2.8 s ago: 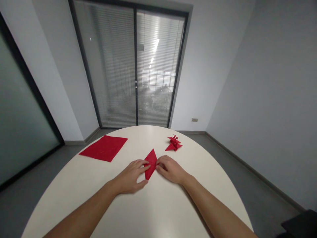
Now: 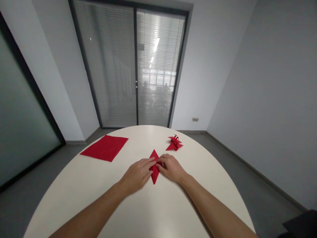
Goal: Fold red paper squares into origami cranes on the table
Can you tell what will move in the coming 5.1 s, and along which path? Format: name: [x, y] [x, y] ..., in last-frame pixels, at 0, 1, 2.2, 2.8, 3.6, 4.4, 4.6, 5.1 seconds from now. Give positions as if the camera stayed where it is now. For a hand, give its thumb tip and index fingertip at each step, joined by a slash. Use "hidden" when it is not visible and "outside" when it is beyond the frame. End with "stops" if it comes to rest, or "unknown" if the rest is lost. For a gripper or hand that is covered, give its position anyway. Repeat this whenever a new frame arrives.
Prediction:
partly folded red origami paper: [155, 167] [154, 170] [155, 171] [156, 171] [157, 172] [154, 174] [153, 175] [151, 174]
left hand: [152, 171]/[157, 163] [146, 169]/[150, 169] [146, 165]/[145, 167] [148, 161]/[148, 169] [149, 164]/[149, 167] [147, 157]/[146, 158] [145, 155]/[144, 157] [141, 156]/[140, 158]
right hand: [157, 165]/[155, 163] [164, 170]/[161, 168] [159, 162]/[159, 163] [159, 161]/[158, 160] [159, 162]/[159, 162] [151, 178]/[151, 167] [151, 182]/[149, 170] [151, 180]/[148, 170]

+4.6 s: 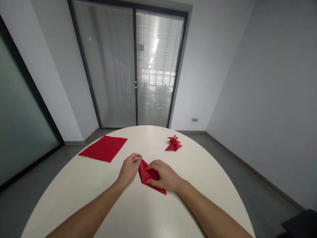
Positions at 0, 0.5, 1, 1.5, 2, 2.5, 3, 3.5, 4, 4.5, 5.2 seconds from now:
partly folded red origami paper: [151, 176] [149, 175] [153, 169] [151, 167] [151, 165] [150, 167] [151, 165] [149, 164] [150, 163] [147, 156] [148, 153]
left hand: [143, 156]/[142, 158] [139, 157]/[138, 159] [147, 169]/[152, 162] [146, 171]/[151, 162] [147, 171]/[151, 163] [148, 170]/[152, 160] [149, 172]/[150, 160] [147, 169]/[143, 157] [150, 172]/[149, 159] [147, 161]/[142, 152] [147, 155]/[149, 151]
right hand: [148, 183]/[146, 171] [149, 182]/[145, 171] [150, 174]/[149, 162] [152, 177]/[149, 163] [151, 174]/[151, 157] [147, 180]/[148, 161] [151, 176]/[152, 160] [151, 175]/[151, 158] [150, 173]/[150, 157] [150, 163]/[151, 151] [152, 155]/[147, 151]

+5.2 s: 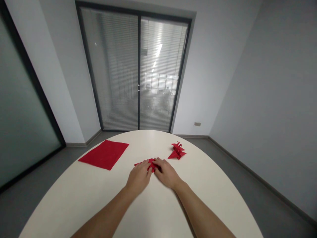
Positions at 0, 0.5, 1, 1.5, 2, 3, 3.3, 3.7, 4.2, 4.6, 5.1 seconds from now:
left hand: [150, 168]/[153, 163] [147, 165]/[149, 166] [148, 170]/[152, 168] [148, 170]/[152, 167] [147, 171]/[151, 166] [150, 173]/[152, 164] [151, 173]/[154, 164] [153, 174]/[156, 167] [154, 175]/[156, 168] [153, 173]/[157, 169] [154, 177]/[157, 169]
right hand: [155, 169]/[150, 163] [157, 165]/[155, 168] [158, 166]/[155, 167] [154, 170]/[149, 163] [150, 174]/[150, 162] [157, 177]/[152, 170] [159, 175]/[154, 167] [163, 173]/[156, 166] [161, 170]/[156, 167] [160, 171]/[157, 166] [158, 175]/[155, 167]

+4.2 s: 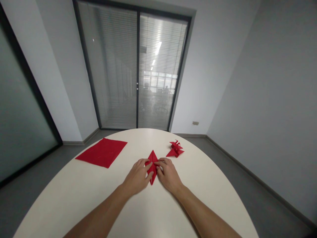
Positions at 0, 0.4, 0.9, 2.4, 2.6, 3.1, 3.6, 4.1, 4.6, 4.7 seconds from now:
left hand: [151, 171]/[154, 165] [151, 170]/[154, 166] [152, 173]/[155, 166] [150, 172]/[154, 169] [148, 171]/[154, 169] [148, 172]/[153, 169] [152, 173]/[155, 171] stops
right hand: [159, 167]/[154, 164] [158, 168]/[155, 163] [156, 172]/[153, 164] [160, 174]/[153, 168] [163, 172]/[155, 166] [164, 167]/[159, 167] [159, 174]/[155, 170] [157, 174]/[156, 175] stops

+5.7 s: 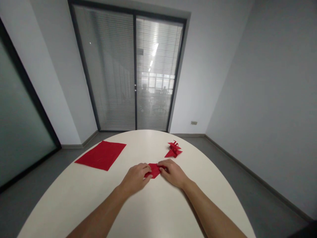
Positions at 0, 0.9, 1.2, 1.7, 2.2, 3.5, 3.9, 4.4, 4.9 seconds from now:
left hand: [150, 175]/[152, 173] [150, 174]/[152, 170] [149, 165]/[151, 166] [146, 166]/[145, 171] [145, 166]/[141, 171] [146, 171]/[151, 170] [146, 174]/[150, 174] [145, 176]/[154, 175] [147, 176]/[153, 172]
right hand: [162, 170]/[157, 166] [163, 164]/[160, 164] [164, 159]/[164, 157] [163, 164]/[162, 162] [157, 172]/[153, 169] [158, 169]/[155, 169] [155, 172]/[151, 170] [153, 180]/[150, 167] [155, 185]/[151, 167]

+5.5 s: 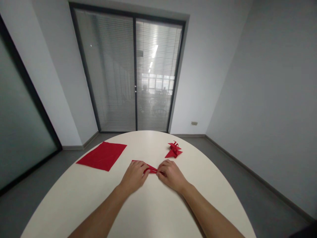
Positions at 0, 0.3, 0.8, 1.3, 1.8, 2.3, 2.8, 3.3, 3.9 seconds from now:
left hand: [149, 170]/[150, 170] [148, 169]/[149, 171] [147, 168]/[147, 169] [140, 167]/[146, 166] [149, 176]/[151, 165] [147, 170]/[151, 166] stops
right hand: [158, 173]/[158, 175] [159, 172]/[159, 175] [160, 171]/[155, 172] [147, 191]/[148, 169] [149, 190]/[149, 168] [157, 175]/[152, 171] [158, 170]/[156, 171] [158, 169]/[156, 169] [157, 170]/[155, 172]

